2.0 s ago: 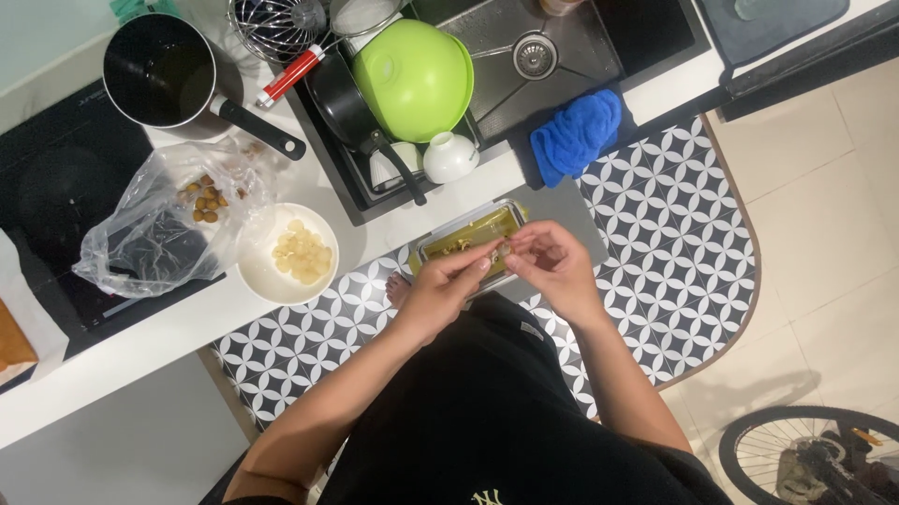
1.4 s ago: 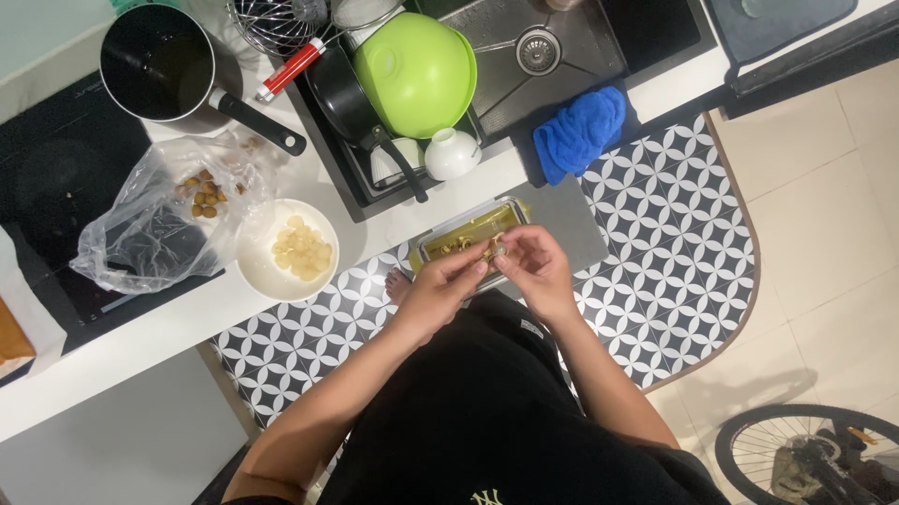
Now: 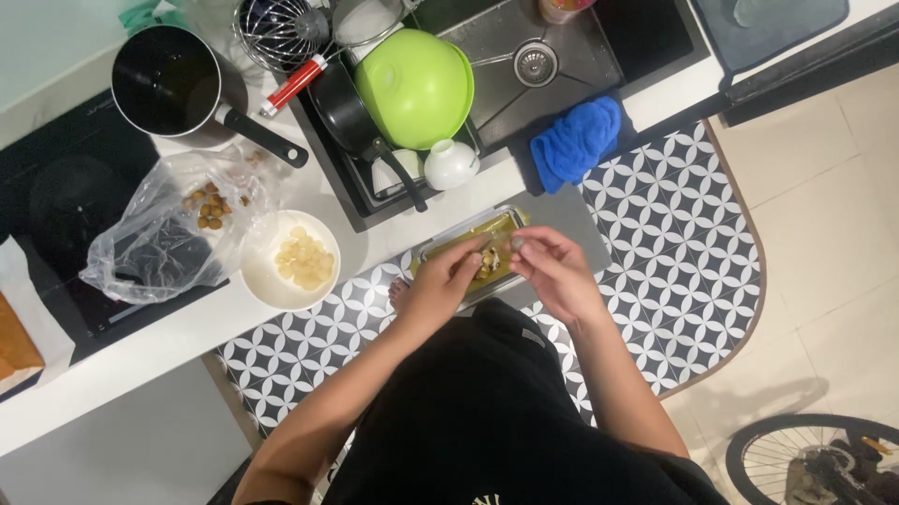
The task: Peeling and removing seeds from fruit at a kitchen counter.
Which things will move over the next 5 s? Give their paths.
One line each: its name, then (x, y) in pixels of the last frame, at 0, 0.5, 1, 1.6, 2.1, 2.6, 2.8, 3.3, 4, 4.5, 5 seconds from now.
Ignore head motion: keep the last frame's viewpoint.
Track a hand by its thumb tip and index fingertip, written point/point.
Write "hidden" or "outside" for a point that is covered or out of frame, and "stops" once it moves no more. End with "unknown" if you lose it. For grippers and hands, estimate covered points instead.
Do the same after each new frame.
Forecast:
small paring knife: hidden (493, 261) (489, 249) (482, 254) (384, 270) (176, 264) (184, 270) (161, 273) (301, 277) (437, 281) (481, 294)
handful of brown longans: hidden hidden hidden hidden hidden hidden hidden (242, 210) (348, 248) (478, 269) (514, 278)
clear plastic bag of longans: (183, 224) (183, 224) (183, 224) (183, 224) (183, 224) (186, 234) (219, 225) (209, 224) (184, 229) stops
left hand: (479, 263)/(480, 242) (492, 279)/(506, 238) (487, 264)/(498, 222) (481, 271)/(492, 227) (401, 269)/(395, 253) (179, 265)/(168, 255) (189, 279)/(169, 266) (165, 276)/(152, 259) (263, 264)/(280, 235) (431, 294)/(441, 258) (476, 302)/(490, 263)
right hand: (529, 247)/(518, 233) (518, 259)/(519, 232) (508, 242)/(514, 224) (507, 246)/(509, 221) (467, 259)/(471, 233) (209, 219)/(193, 227) (250, 207)/(242, 206) (245, 215)/(247, 212) (344, 235)/(324, 231) (471, 268)/(455, 252) (499, 275)/(496, 255)

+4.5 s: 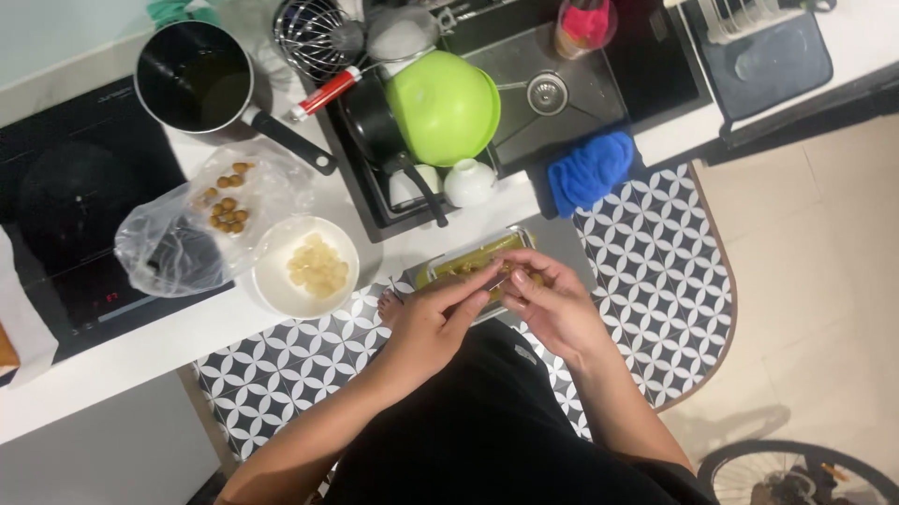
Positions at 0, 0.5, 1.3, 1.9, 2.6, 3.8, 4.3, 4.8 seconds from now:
small paring knife: (492, 285) (536, 299) (537, 284) (515, 284) (537, 308) (527, 307) (436, 386) (479, 335)
handful of brown longans: (525, 276) (558, 287) (559, 288) (567, 282) (570, 289) (566, 285) (551, 281) (545, 280)
left hand: (486, 297)/(497, 263) (531, 307)/(545, 270) (533, 295)/(546, 260) (515, 292)/(516, 275) (531, 315)/(552, 280) (520, 313)/(538, 274) (503, 295)/(516, 280) (506, 292)/(512, 275)
right hand: (520, 275)/(501, 259) (544, 282)/(541, 263) (542, 277)/(535, 263) (563, 285)/(551, 257) (562, 290)/(551, 277) (543, 292)/(539, 278) (533, 286)/(525, 267) (533, 281)/(532, 272)

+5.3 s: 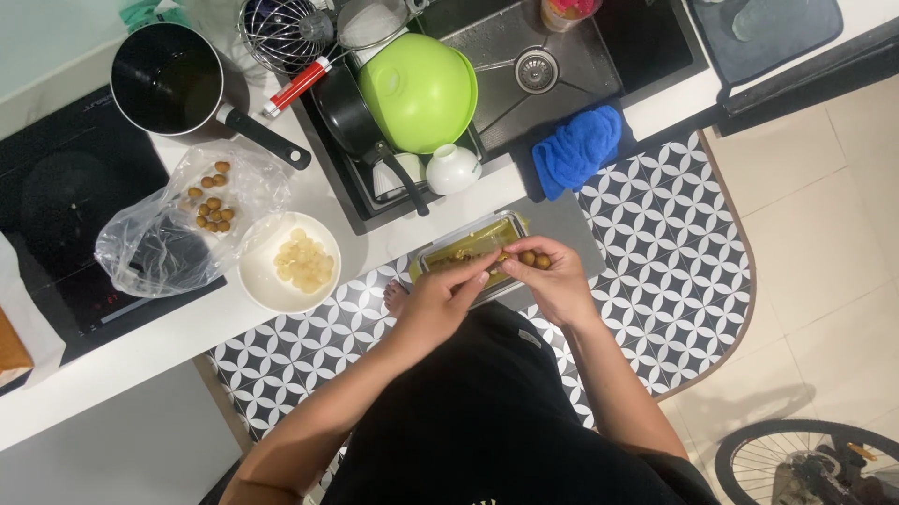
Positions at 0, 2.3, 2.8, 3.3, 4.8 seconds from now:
handful of brown longans: (531, 260) hidden (513, 259) (534, 261) (539, 263)
left hand: (489, 279)/(501, 250) (495, 253)/(495, 254) (483, 264)/(492, 252) (493, 283)/(505, 256) (496, 291)/(505, 254)
right hand: (510, 265)/(510, 249) (556, 238)/(544, 233) (517, 263)/(512, 248) (512, 269)/(513, 254) (527, 267)/(518, 250)

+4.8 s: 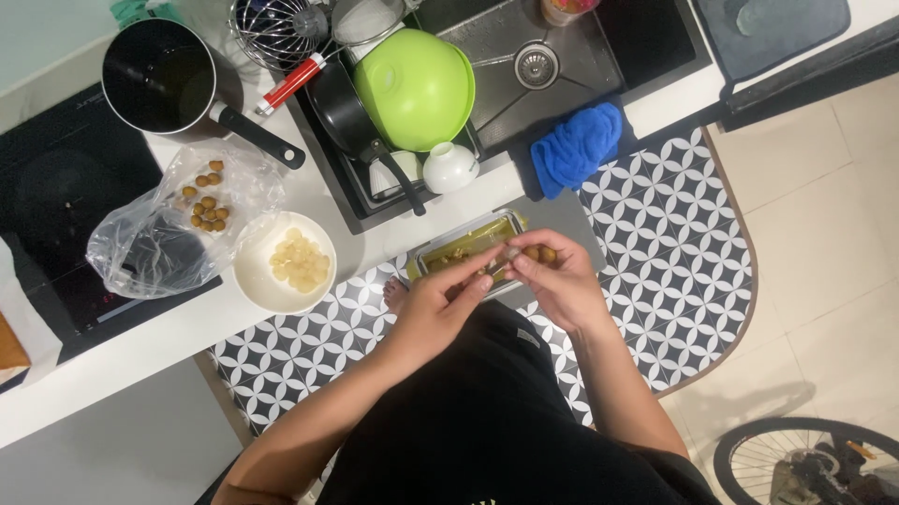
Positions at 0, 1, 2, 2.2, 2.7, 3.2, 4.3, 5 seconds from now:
left hand: (490, 283)/(500, 246) (479, 280)/(488, 243) (483, 276)/(497, 240) (482, 274)/(493, 234) (478, 267)/(486, 230) (485, 277)/(495, 240) stops
right hand: (522, 260)/(513, 242) (496, 261)/(501, 247) (501, 261)/(505, 245) (499, 253)/(502, 244) stops

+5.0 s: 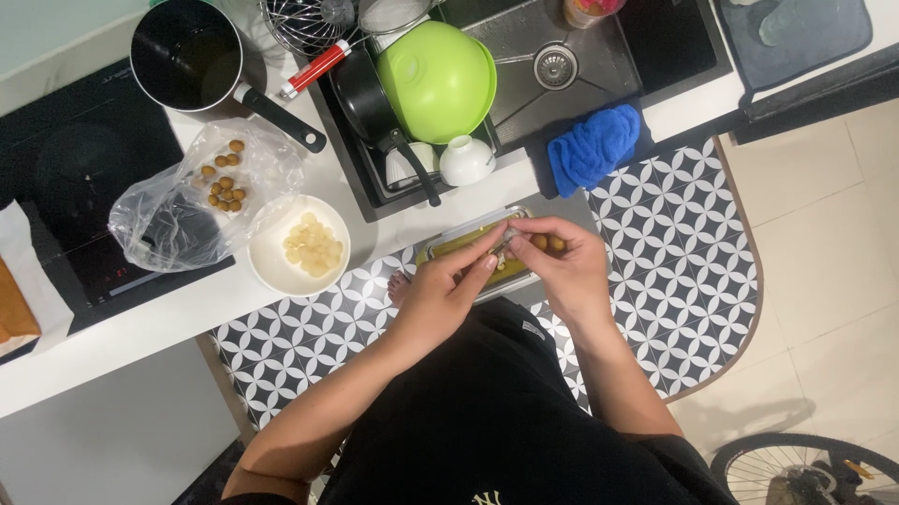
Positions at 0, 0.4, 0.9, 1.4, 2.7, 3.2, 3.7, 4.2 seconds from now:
small paring knife: (497, 248) (496, 246) (498, 251) (499, 249) (496, 251) (502, 249) (413, 331) hidden
handful of brown longans: (542, 243) (541, 243) (531, 243) (542, 245) (540, 253) (541, 245) (534, 247) (500, 254)
left hand: (496, 262)/(505, 225) (493, 250)/(503, 222) (496, 263)/(504, 231) (497, 261)/(504, 227) (490, 267)/(502, 225) (497, 263)/(504, 230) (487, 260)/(501, 243) (470, 265)/(475, 253)
right hand: (516, 242)/(514, 223) (512, 242)/(517, 229) (528, 234)/(515, 224) (513, 246)/(515, 226) (512, 244)/(511, 234) (523, 235)/(518, 227) (512, 250)/(512, 236) (491, 257)/(492, 264)

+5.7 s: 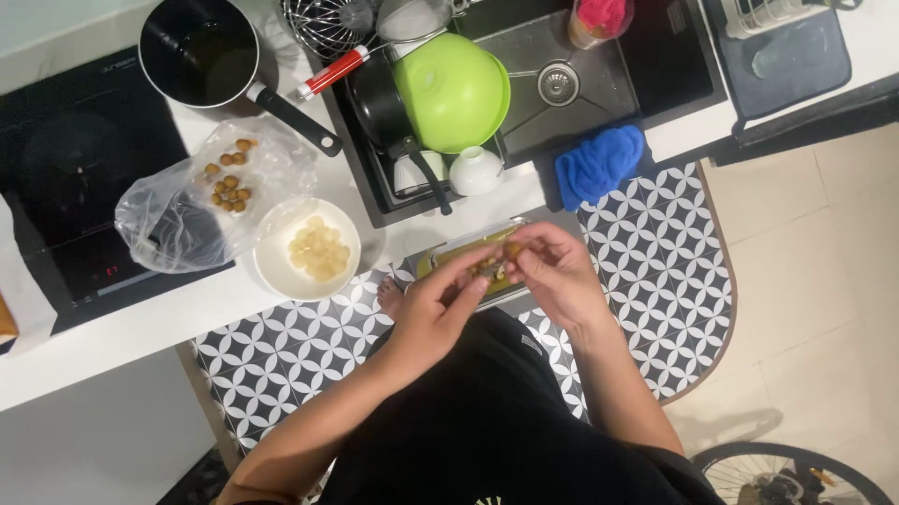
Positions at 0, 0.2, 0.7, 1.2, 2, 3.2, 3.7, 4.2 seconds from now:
small paring knife: (478, 271) (502, 272) (515, 269) (512, 265) (528, 274) (523, 275) (513, 268) hidden
handful of brown longans: (517, 252) (535, 257) (541, 254) (532, 253) (555, 263) (542, 268) stops
left hand: (484, 284)/(490, 249) (500, 286)/(509, 250) (509, 288)/(521, 244) (509, 280)/(521, 246) (524, 285)/(533, 246) (517, 283)/(538, 250) (510, 273)/(525, 252) (494, 266)/(504, 244)
right hand: (524, 257)/(516, 239) (532, 265)/(523, 242) (526, 263)/(525, 238) (522, 259)/(529, 244) (552, 269)/(546, 244) (540, 260)/(528, 257) (529, 265)/(529, 245) (535, 269)/(541, 252)

